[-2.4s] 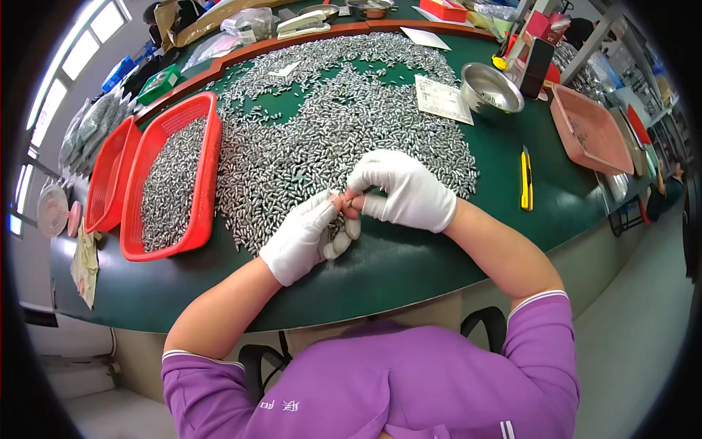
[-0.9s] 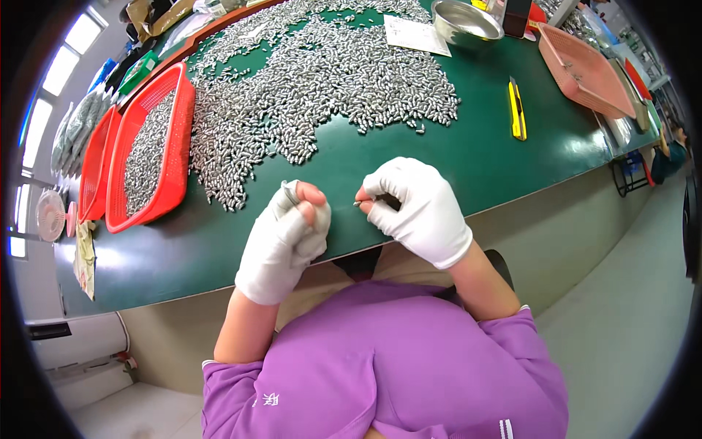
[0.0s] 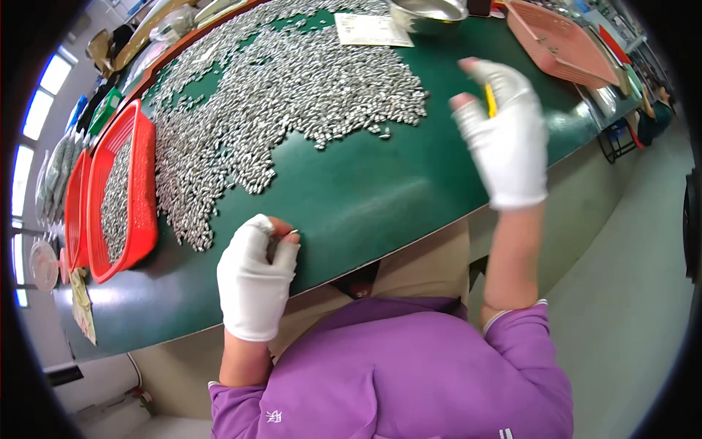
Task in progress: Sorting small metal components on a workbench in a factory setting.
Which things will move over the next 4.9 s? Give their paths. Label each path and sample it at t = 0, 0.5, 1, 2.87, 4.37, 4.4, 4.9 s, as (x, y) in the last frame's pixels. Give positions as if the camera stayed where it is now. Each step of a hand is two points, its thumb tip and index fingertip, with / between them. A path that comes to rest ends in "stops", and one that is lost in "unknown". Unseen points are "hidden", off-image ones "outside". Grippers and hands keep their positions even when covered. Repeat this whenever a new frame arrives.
yellow utility knife: (490, 101) (506, 90) (363, 251) (479, 95) stops
small silver metal component: (294, 232) (297, 236) (301, 246) hidden hidden hidden hidden
left hand: (290, 237)/(283, 235) (292, 245)/(284, 238) (294, 254)/(289, 249) (95, 218)/(92, 218) (263, 93)/(247, 71) (255, 82)/(239, 67) (312, 100)/(314, 75)
right hand: (463, 98)/(475, 64) (522, 105)/(528, 102) (398, 276)/(375, 240) (492, 117)/(494, 93) (480, 127)/(481, 108) stops

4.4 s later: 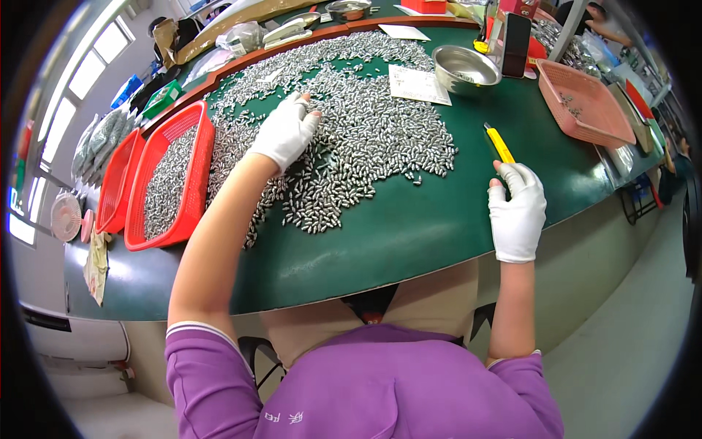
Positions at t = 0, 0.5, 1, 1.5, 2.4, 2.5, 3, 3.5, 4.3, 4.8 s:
left hand: (317, 114)/(304, 96) (363, 141)/(368, 118) (364, 227)/(361, 179) (329, 229)/(323, 179) (361, 265)/(362, 262) (359, 261)/(360, 258) (357, 252)/(359, 247) (340, 240)/(349, 253) (337, 248)/(340, 235) (344, 243)/(346, 234)
right hand: (498, 182)/(501, 166) (499, 183)/(501, 170) (499, 183)/(502, 169) (411, 229)/(411, 221) (403, 216)/(404, 205) (396, 215)/(395, 204) (377, 239)/(381, 233) (386, 225)/(388, 216) (386, 224)/(390, 217) (371, 231)/(381, 225)

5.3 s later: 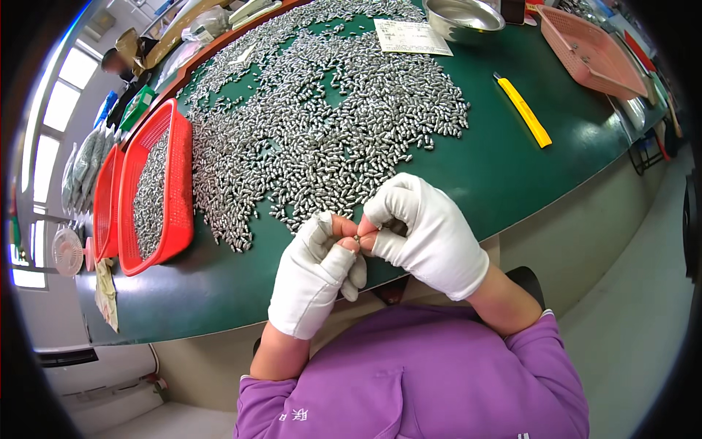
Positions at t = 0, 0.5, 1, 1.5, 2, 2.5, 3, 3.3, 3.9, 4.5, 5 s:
left hand: (354, 238)/(356, 236) (344, 236)/(343, 235) (345, 238)/(350, 227) (310, 231)/(345, 193) (305, 233)/(346, 196) (334, 247)/(342, 192) (356, 252)/(333, 185) (355, 250)/(345, 200) (347, 242)/(358, 242) (363, 247)/(371, 238) (360, 249)/(362, 240)
right hand: (368, 238)/(373, 232) (389, 204)/(382, 197) (385, 213)/(384, 204) (385, 194)/(384, 189) (353, 254)/(348, 243) (378, 224)/(392, 214) (366, 241)/(371, 230) (367, 245)/(373, 233) (372, 239)/(380, 227) (369, 247)/(370, 231) (368, 252)/(366, 232)

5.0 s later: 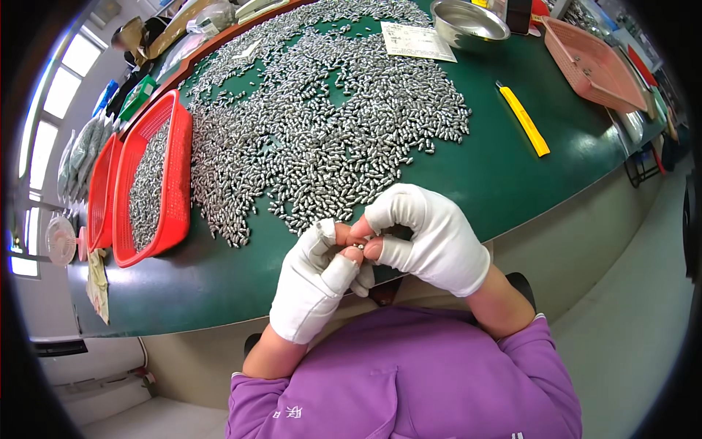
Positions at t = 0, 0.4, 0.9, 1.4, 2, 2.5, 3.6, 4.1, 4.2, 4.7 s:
left hand: (357, 248)/(360, 239) (354, 241)/(361, 231) (318, 239)/(324, 217) (330, 275)/(346, 269) (315, 251)/(332, 256) (314, 252)/(324, 250) (329, 253)/(333, 256) (286, 259)/(299, 261) (285, 266)/(294, 262) (257, 237)/(277, 238)
right hand: (366, 251)/(365, 231) (363, 247)/(364, 227) (396, 196)/(392, 188) (358, 247)/(358, 236) (378, 209)/(370, 200) (365, 218)/(362, 211) (348, 238)/(336, 231) (348, 236)/(340, 227) (349, 242)/(342, 235) (335, 185)/(331, 180)

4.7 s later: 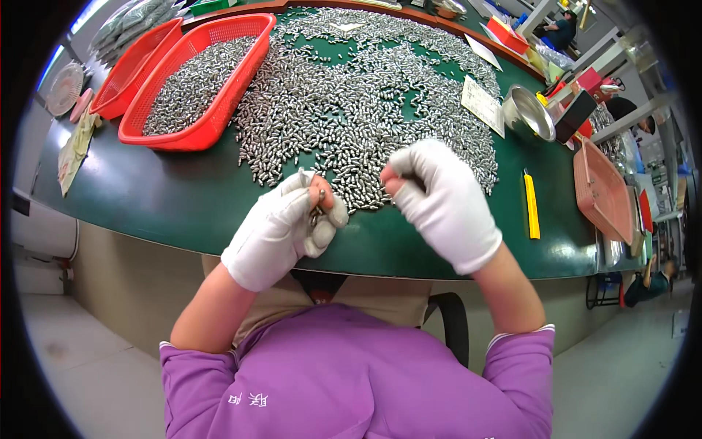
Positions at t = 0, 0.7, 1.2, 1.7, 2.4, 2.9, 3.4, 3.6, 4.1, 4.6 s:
left hand: (312, 187)/(324, 198) (381, 151)/(378, 161) (372, 168)/(376, 181) (366, 166)/(373, 185) (362, 163)/(366, 179) (368, 173)/(363, 179) (368, 172)/(367, 179) (362, 150)/(367, 162) (336, 120)/(352, 133) (374, 164)/(371, 170)
right hand: (392, 182)/(393, 176) (384, 157)/(383, 148) (378, 170)/(373, 152) (380, 174)/(372, 155) (375, 171)/(367, 155) (373, 175)/(368, 155) (371, 174)/(369, 155) (380, 165)/(382, 142) (381, 182)/(381, 174) (377, 169)/(382, 155)

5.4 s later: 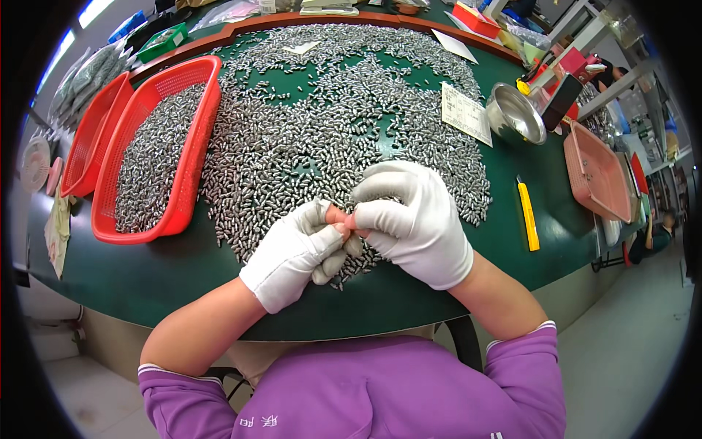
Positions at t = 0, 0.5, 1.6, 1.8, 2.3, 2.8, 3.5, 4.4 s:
left hand: (343, 222)/(348, 227) (348, 233)/(344, 230) (328, 200)/(333, 211) (320, 198)/(324, 207) (315, 202)/(318, 194) (320, 208)/(334, 211) (331, 214)/(339, 219) (330, 208)/(342, 225)
right hand: (360, 232)/(362, 217) (362, 234)/(367, 222) (596, 245)/(597, 251) (598, 265)/(604, 266) (388, 190)/(382, 181) (373, 198)/(377, 193) (358, 207)/(365, 194) (366, 199)/(367, 190)

